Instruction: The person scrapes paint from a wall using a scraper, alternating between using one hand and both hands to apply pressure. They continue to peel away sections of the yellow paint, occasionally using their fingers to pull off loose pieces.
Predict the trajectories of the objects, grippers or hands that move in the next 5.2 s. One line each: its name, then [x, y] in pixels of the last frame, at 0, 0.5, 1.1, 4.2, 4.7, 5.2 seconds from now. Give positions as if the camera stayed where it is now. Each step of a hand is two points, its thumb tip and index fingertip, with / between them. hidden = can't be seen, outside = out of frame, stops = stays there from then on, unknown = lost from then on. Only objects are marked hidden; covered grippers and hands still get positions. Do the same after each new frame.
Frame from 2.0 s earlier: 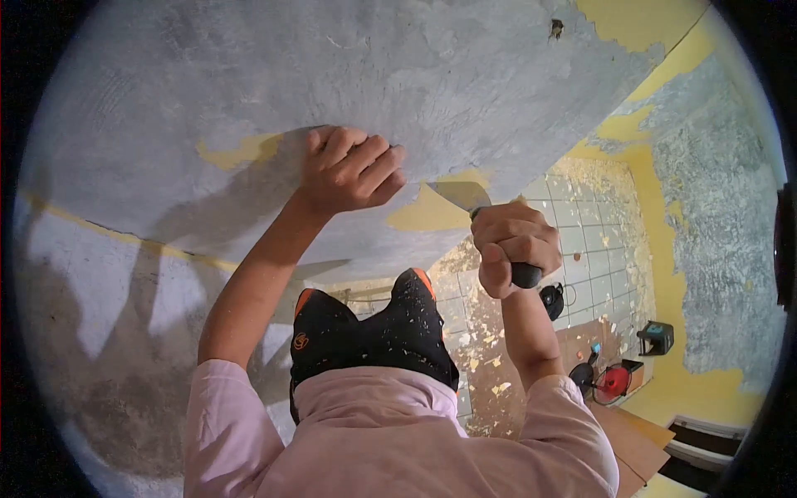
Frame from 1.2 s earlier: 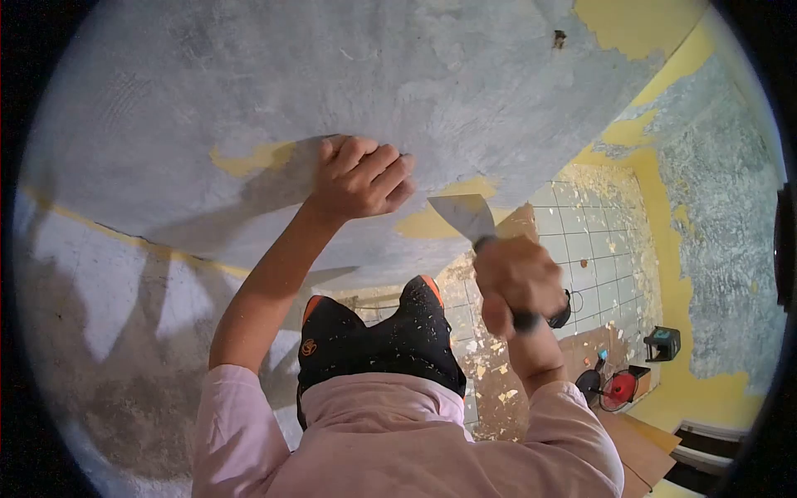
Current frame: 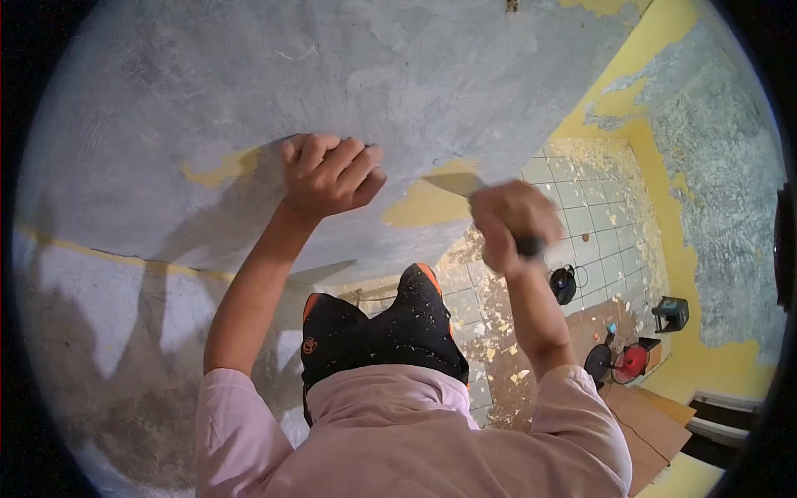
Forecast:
metal paint scraper with black and yellow handle: [488, 205] [476, 203] [516, 218] [467, 238] [447, 219] [473, 204]
right hand: [503, 235]/[511, 243] [482, 219]/[485, 224] [535, 242]/[540, 253] [454, 252]/[468, 261] [434, 243]/[440, 241] [474, 234]/[479, 243]

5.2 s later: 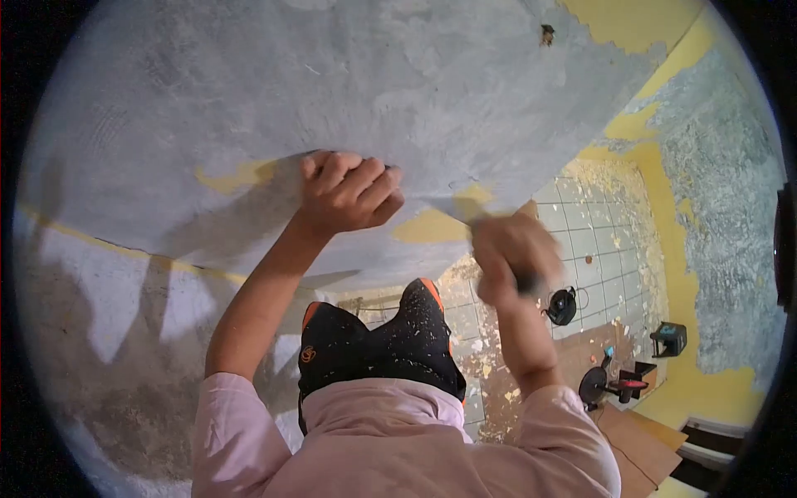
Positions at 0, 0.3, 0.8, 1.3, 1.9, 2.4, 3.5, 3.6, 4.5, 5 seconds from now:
metal paint scraper with black and yellow handle: [488, 234] [502, 232] [503, 241] [490, 239] [490, 262] [483, 239] [466, 245] [469, 242] [532, 389] [503, 386]
left hand: [388, 181]/[386, 179] [388, 181]/[388, 180] [384, 174]/[391, 173] [381, 178]/[388, 177] [385, 179]/[387, 178] [384, 180]/[389, 180] [380, 181]/[382, 182] [382, 181]/[383, 182] [395, 324]/[394, 306] [394, 335]/[392, 318]
right hand: [487, 265]/[491, 274] [496, 245]/[507, 257] [511, 264]/[522, 278] [487, 257]/[498, 269] [472, 279]/[487, 290] [477, 254]/[492, 272] [471, 274]/[481, 280] [466, 269]/[481, 278] [525, 368]/[524, 384] [491, 366]/[495, 381]

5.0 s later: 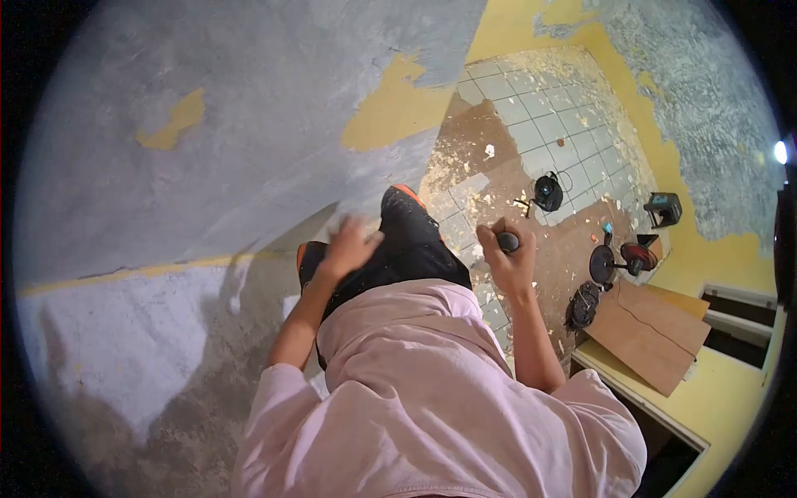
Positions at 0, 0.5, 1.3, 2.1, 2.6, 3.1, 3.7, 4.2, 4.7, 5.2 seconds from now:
metal paint scraper with black and yellow handle: [502, 245] [470, 242] [523, 262] [474, 266] [495, 260] [521, 276] [525, 266] [463, 214] [409, 217] [444, 184]
left hand: [381, 243]/[374, 229] [348, 271]/[342, 255] [409, 211]/[413, 214] [307, 329]/[298, 308] [290, 266]/[284, 260] [346, 245]/[343, 240] [367, 172]/[360, 175] [403, 210]/[425, 207] [396, 206]/[416, 210] [383, 204]/[382, 196]
right hand: [482, 227]/[492, 243] [451, 218]/[466, 237] [523, 223]/[530, 244] [471, 223]/[485, 243] [490, 219]/[497, 240] [525, 241]/[527, 259] [520, 237]/[524, 252] [470, 230]/[476, 224] [410, 231]/[420, 219] [424, 190]/[437, 176]

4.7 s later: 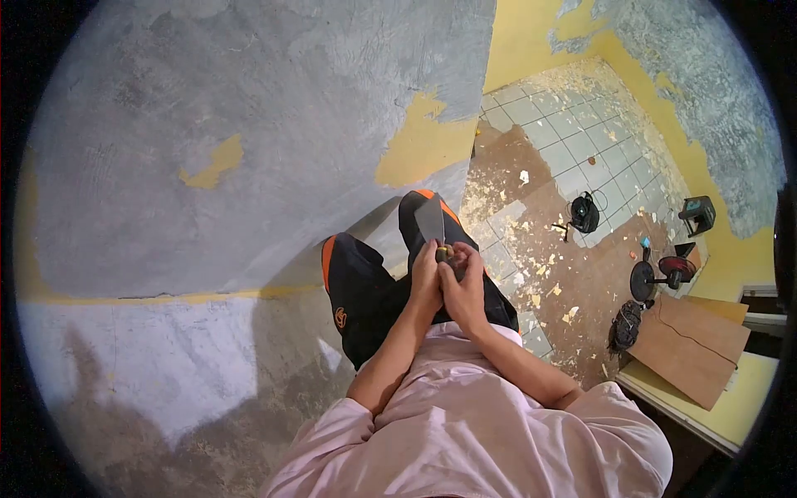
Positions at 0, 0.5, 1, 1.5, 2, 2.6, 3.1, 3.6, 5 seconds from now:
metal paint scraper with black and yellow handle: [442, 249] [473, 215] [436, 229] [420, 200] [433, 182] [451, 167] [436, 179] [451, 167] [443, 173]
left hand: [429, 239]/[449, 242] [415, 238]/[415, 230] [427, 251]/[431, 235] [398, 206]/[413, 204] [415, 192]/[427, 183] [435, 175]/[443, 167] [432, 183]/[441, 172] [435, 173]/[443, 169] [434, 180]/[440, 176]
right hand: [443, 263]/[452, 250] [454, 222]/[466, 208] [431, 240]/[434, 222] [420, 198]/[428, 181] [428, 186]/[435, 170] [441, 175]/[445, 163] [434, 184]/[439, 170] [444, 169]/[449, 158] [440, 178]/[444, 168]

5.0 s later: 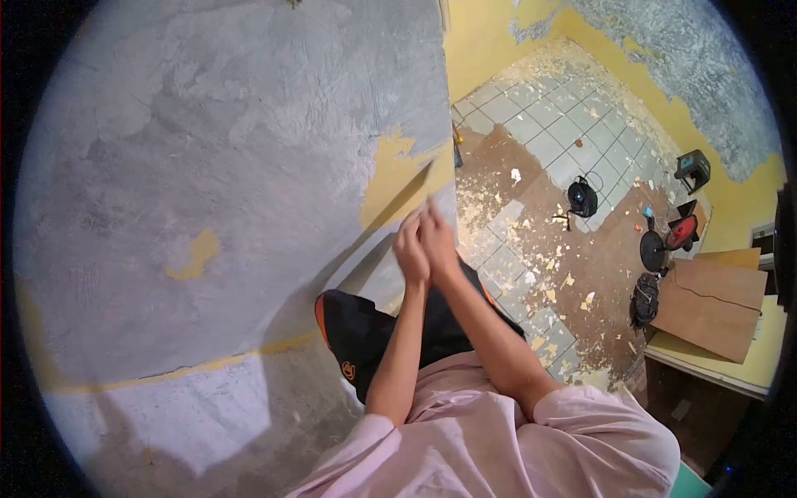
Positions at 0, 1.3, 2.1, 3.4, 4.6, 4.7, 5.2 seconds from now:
metal paint scraper with black and yellow handle: [427, 208] [435, 201] [446, 188] [434, 195] [436, 206] [433, 209] [433, 202]
left hand: [418, 218]/[425, 211] [425, 211]/[434, 200] [430, 197]/[438, 189] [416, 212]/[425, 201] [419, 216]/[429, 208] [421, 218]/[429, 207] [414, 216]/[423, 207]
right hand: [424, 215]/[428, 201] [432, 206]/[436, 188] [439, 193]/[444, 178] [429, 205]/[433, 187] stops

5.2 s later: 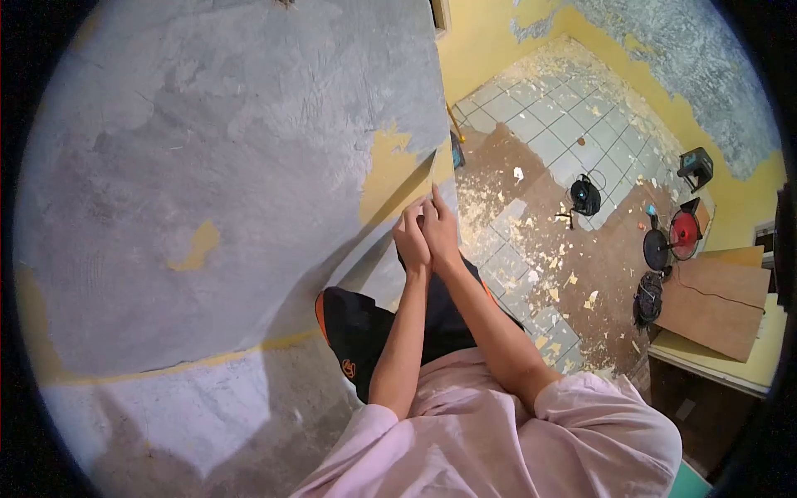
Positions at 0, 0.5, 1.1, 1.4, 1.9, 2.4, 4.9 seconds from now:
metal paint scraper with black and yellow handle: [431, 197] [435, 193] [440, 191] [442, 194] [424, 270] [478, 233] [445, 158]
left hand: [412, 211]/[421, 202] [408, 209]/[422, 201] [426, 200]/[435, 193] [430, 205]/[437, 196] [414, 248]/[430, 244] [451, 225]/[466, 208] [324, 207]/[324, 209]
right hand: [428, 203]/[431, 186] [426, 203]/[431, 186] [435, 194]/[441, 179] [438, 199]/[442, 182] [435, 292]/[429, 261] [539, 217]/[520, 223] [413, 138]/[432, 155]

